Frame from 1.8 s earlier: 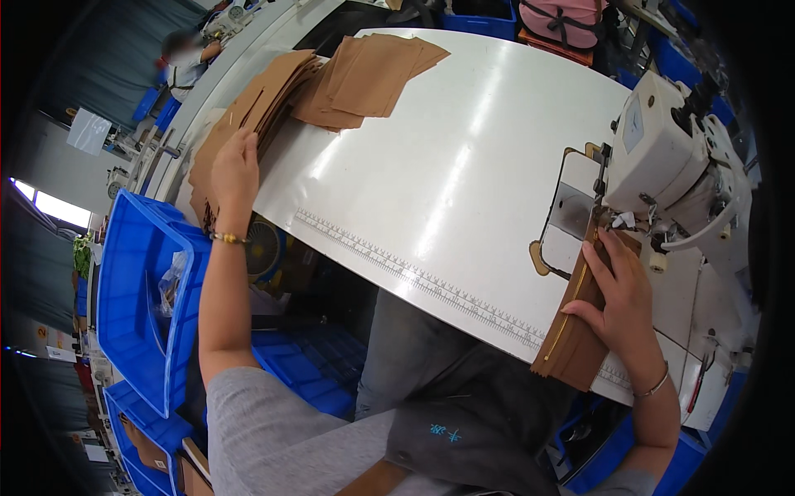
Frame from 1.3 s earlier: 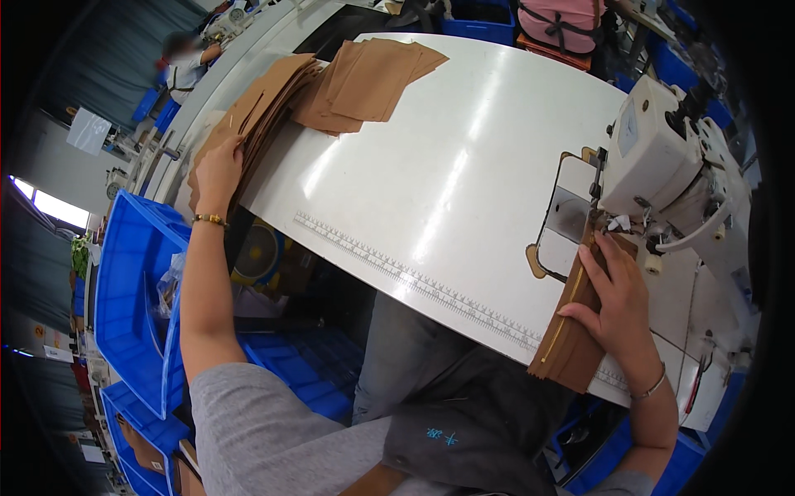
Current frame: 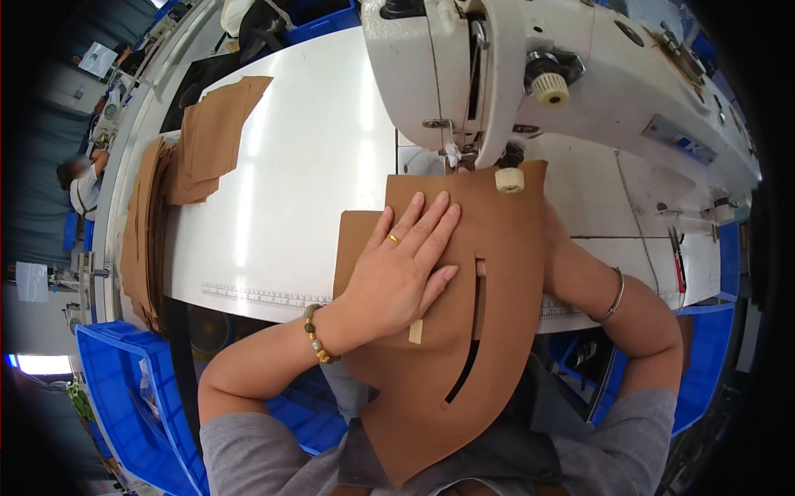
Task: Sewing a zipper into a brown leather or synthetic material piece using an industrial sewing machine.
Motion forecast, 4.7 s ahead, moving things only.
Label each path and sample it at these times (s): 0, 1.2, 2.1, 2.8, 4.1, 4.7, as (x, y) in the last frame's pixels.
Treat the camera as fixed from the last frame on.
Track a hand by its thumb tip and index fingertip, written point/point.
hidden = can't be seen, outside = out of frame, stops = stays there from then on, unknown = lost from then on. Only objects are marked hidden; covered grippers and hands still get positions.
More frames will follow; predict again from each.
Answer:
brown leather panel with zipper slot: (441, 310) (418, 288) (413, 251) (410, 248) hidden (409, 248)
gold zipper on brown fabric strip: (481, 298) (462, 291) (463, 258) stops
left hand: (449, 270)/(454, 209) (435, 219)/(448, 180) stops
right hand: (469, 257)/(459, 204) (463, 274)/(467, 212) (477, 259)/(463, 210) (481, 251)/(461, 204) stops

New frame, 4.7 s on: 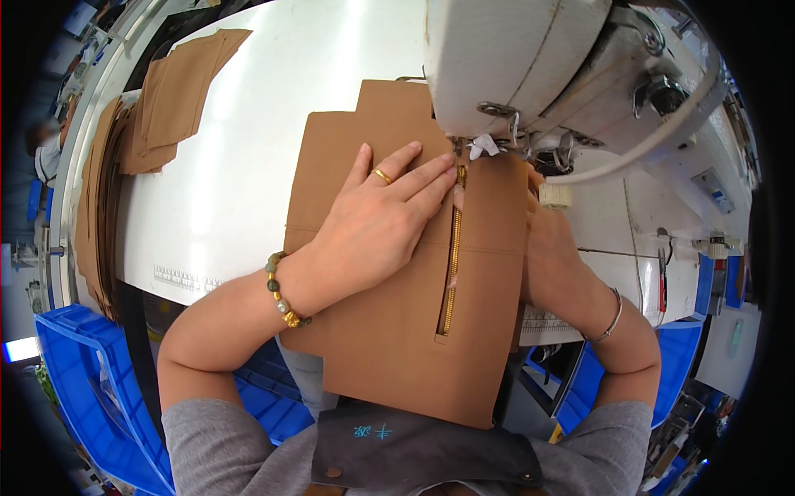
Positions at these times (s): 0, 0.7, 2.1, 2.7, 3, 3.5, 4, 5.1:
brown leather panel with zipper slot: (407, 252) (408, 248) (406, 245) (408, 245) (409, 243) (408, 246) (407, 251) (410, 232)
gold zipper on brown fabric strip: (455, 252) (453, 250) (456, 250) (458, 250) (459, 246) (458, 248) (458, 248) (459, 225)
left hand: (424, 206)/(450, 169) (439, 221)/(446, 170) (443, 227)/(444, 173) (440, 224)/(450, 168) (441, 222)/(449, 165) (441, 228)/(450, 169) (442, 243)/(446, 177) (441, 227)/(449, 162)
right hand: (471, 248)/(458, 194) (540, 196)/(544, 179) (468, 234)/(466, 183) (468, 232)/(467, 184) (536, 165)/(530, 152) (556, 152)/(545, 143) (460, 254)/(469, 196) (457, 242)/(468, 178)

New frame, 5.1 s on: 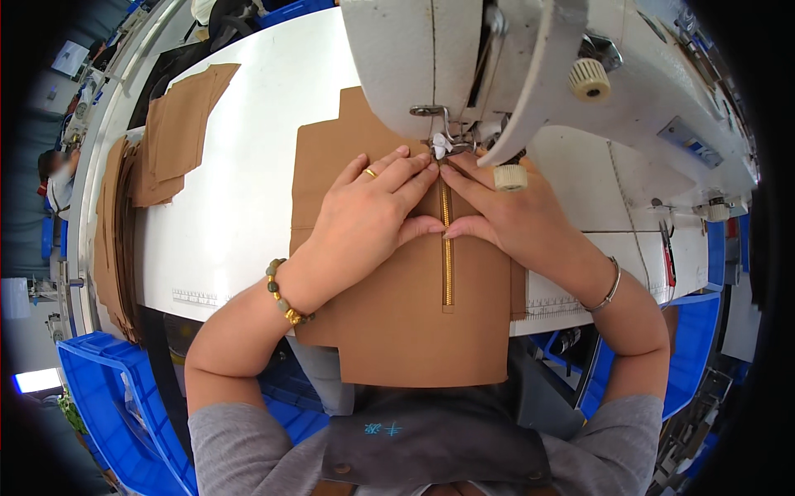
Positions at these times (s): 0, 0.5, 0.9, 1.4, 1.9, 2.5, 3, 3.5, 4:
left hand: (432, 227)/(431, 165) (432, 225)/(428, 165) (434, 362)/(442, 295) (405, 299)/(405, 301) (398, 297)/(402, 298) (411, 347)/(446, 310) (416, 345)/(447, 310) (449, 397)/(442, 313) (432, 321)/(444, 259)
right hand: (450, 240)/(452, 177) (452, 218)/(461, 167) (503, 261)/(517, 245) (463, 327)/(464, 308) (468, 327)/(462, 308) (479, 348)/(463, 324) (471, 346)/(461, 329) (504, 317)/(503, 302) (464, 333)/(458, 307)

